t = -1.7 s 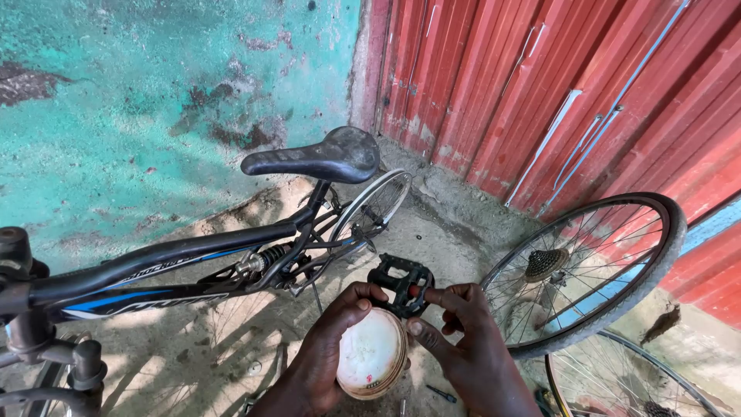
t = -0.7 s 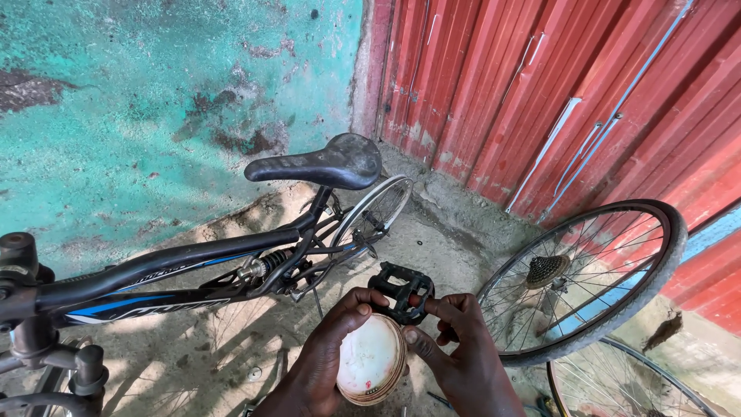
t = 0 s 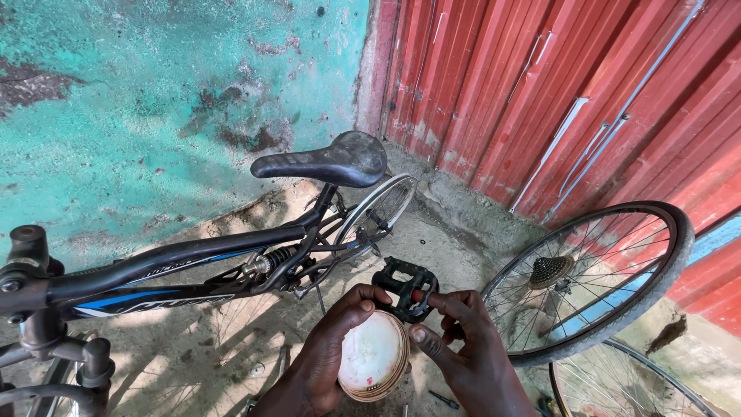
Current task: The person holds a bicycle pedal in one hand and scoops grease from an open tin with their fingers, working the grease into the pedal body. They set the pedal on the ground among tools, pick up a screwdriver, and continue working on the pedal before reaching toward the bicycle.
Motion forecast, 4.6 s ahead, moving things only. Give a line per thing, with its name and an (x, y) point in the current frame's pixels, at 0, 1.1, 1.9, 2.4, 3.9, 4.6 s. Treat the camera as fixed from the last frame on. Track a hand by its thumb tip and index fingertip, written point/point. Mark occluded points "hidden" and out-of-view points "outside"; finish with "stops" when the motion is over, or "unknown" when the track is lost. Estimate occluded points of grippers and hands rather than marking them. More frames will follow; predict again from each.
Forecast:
black bicycle pedal: (405, 287) (399, 291) (384, 276) (382, 277) (407, 295) (420, 319)
round white grease tin lid: (373, 354) (371, 357) (361, 340) (360, 341) (356, 358) (360, 371)
left hand: (365, 312)/(384, 303) (367, 317)/(383, 303) (342, 294)/(364, 289) (342, 298)/(362, 289) (337, 300)/(377, 300) (348, 305)/(394, 313)
right hand: (417, 335)/(423, 305) (442, 318)/(423, 309) (366, 413)/(365, 381) (369, 403)/(370, 371) (446, 328)/(449, 311) (434, 330)/(450, 276)

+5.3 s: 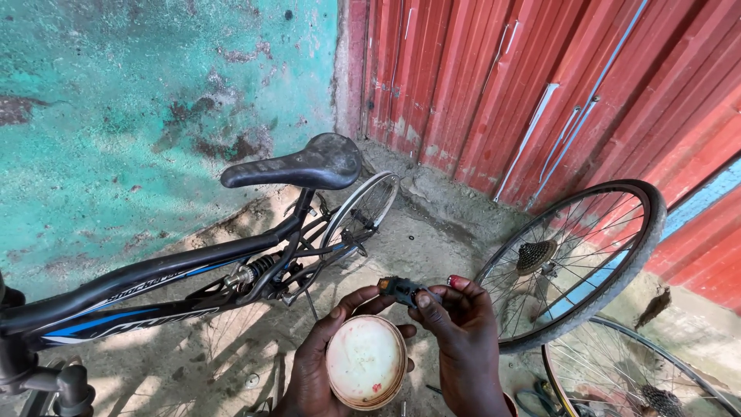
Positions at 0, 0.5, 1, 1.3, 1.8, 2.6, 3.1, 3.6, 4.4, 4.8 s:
black bicycle pedal: (404, 292) (397, 301) (373, 292) (378, 295) (388, 299) (414, 285) (417, 327) (421, 323) (414, 309) (418, 311)
round white grease tin lid: (366, 361) (360, 354) (337, 339) (343, 340) (352, 353) (361, 360) (364, 369) (368, 370) (356, 359) (366, 362)
left hand: (341, 314)/(377, 290) (318, 301)/(375, 285) (290, 291)/(348, 272) (296, 293)/(355, 272) (320, 296)/(370, 285) (327, 307)/(376, 296) (351, 308)/(397, 311) (350, 314)/(398, 323) (331, 302)/(390, 298) (344, 306)/(395, 309)
right hand: (429, 301)/(449, 284) (408, 316)/(434, 284) (443, 296)/(436, 284) (409, 316)/(431, 283) (406, 315)/(432, 287) (434, 305)/(458, 280) (431, 325)/(447, 270) (430, 317)/(450, 259) (434, 307)/(458, 254) (425, 313)/(448, 257)

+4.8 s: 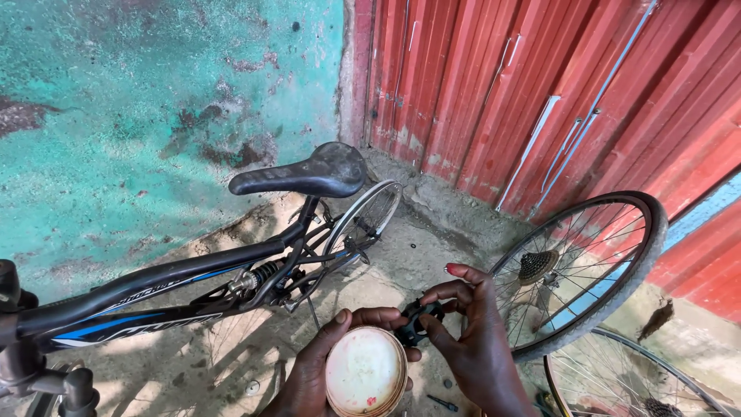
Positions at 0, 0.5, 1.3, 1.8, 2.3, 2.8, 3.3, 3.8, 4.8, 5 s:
round white grease tin lid: (366, 372) (365, 367) (379, 377) (372, 370) (374, 375) (373, 372) (376, 373) (376, 372) (377, 376) (379, 384)
left hand: (344, 315)/(395, 319) (342, 313)/(388, 322) (361, 317)/(405, 307) (352, 316)/(395, 303) (362, 322)/(399, 308) (356, 316)/(398, 305) (360, 319)/(399, 306) (359, 320)/(399, 307) (368, 324)/(393, 300) (382, 341)/(404, 321)
right hand: (425, 324)/(449, 268) (418, 329)/(440, 264) (432, 318)/(465, 266) (438, 315)/(461, 264) (420, 322)/(448, 266) (420, 321)/(446, 266) (422, 320)/(450, 261) (426, 319)/(457, 259) (432, 315)/(467, 262) (433, 318)/(460, 259)

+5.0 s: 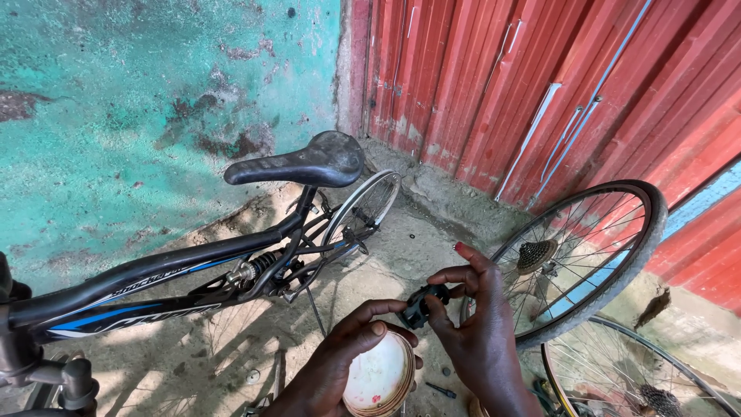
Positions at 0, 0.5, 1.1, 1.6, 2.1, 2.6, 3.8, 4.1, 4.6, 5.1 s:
black bicycle pedal: (423, 306) (413, 303) (392, 292) (392, 293) (394, 296) (395, 301) stops
round white grease tin lid: (377, 372) (374, 370) (361, 361) (359, 360) (359, 363) stops
left hand: (380, 329)/(403, 310) (381, 330)/(399, 314) (364, 321)/(382, 307) (361, 321)/(380, 309) (363, 325)/(382, 310) (365, 325)/(383, 315) stops
right hand: (432, 306)/(459, 247) (421, 315)/(450, 246) (440, 313)/(425, 289) (428, 325)/(418, 293) (411, 340)/(400, 306) (409, 344)/(401, 313) (409, 343)/(403, 322) (408, 345)/(397, 316) stops

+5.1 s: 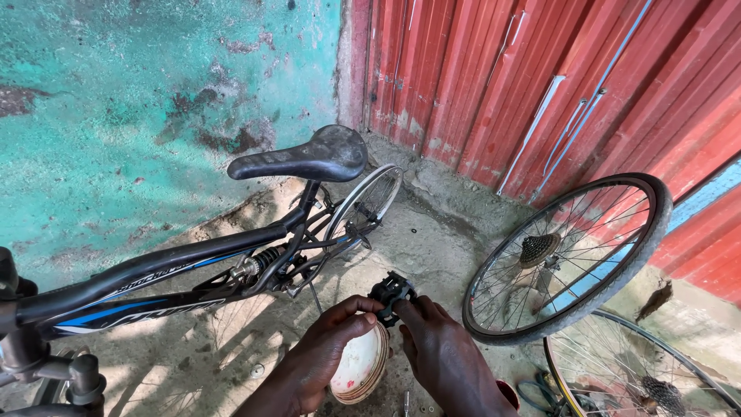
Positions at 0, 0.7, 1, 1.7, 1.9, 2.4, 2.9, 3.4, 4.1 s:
black bicycle pedal: (393, 298) (393, 299) (393, 299) (385, 289) (388, 293) (393, 295) (393, 297) (384, 290) (415, 304)
left hand: (366, 320)/(383, 314) (366, 321)/(382, 316) (363, 319)/(381, 314) (358, 318)/(373, 307) (364, 321)/(380, 314) (374, 328)/(387, 317) (371, 326)/(386, 319) (362, 321)/(377, 313) (356, 311)/(385, 290)
right hand: (407, 337)/(397, 311) (407, 340)/(396, 314) (403, 344)/(391, 311) (406, 337)/(399, 303) (406, 344)/(394, 306) (409, 343)/(398, 313) (406, 340)/(397, 320) (427, 320)/(426, 271) (424, 316)/(424, 254)

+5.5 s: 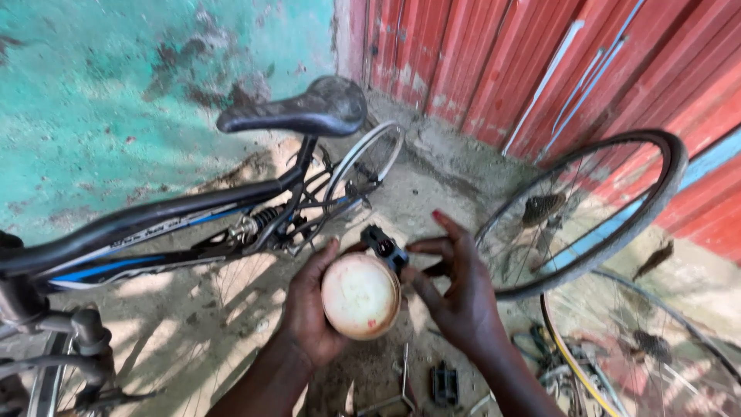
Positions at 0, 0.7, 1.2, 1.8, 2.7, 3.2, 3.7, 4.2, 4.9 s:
black bicycle pedal: (384, 249) (377, 266) (409, 301) (418, 302) (405, 301) (402, 302) (404, 244) (358, 225) (364, 215)
round white grease tin lid: (360, 297) (351, 312) (379, 347) (390, 339) (381, 329) (375, 333) (377, 292) (341, 272) (351, 265)
left hand: (328, 242)/(363, 248) (322, 264)/(354, 267) (356, 296)/(388, 293) (375, 290)/(408, 298) (362, 292)/(396, 297) (354, 290)/(389, 294) (349, 242)/(384, 243) (309, 226)/(342, 226) (312, 219)/(345, 221)
right hand: (409, 277)/(437, 215) (461, 314)/(472, 263) (517, 379)/(505, 355) (507, 393)/(509, 354) (488, 392)/(498, 355) (487, 387)/(502, 357) (563, 349)/(563, 341) (480, 295)/(422, 304) (545, 263)/(484, 245)

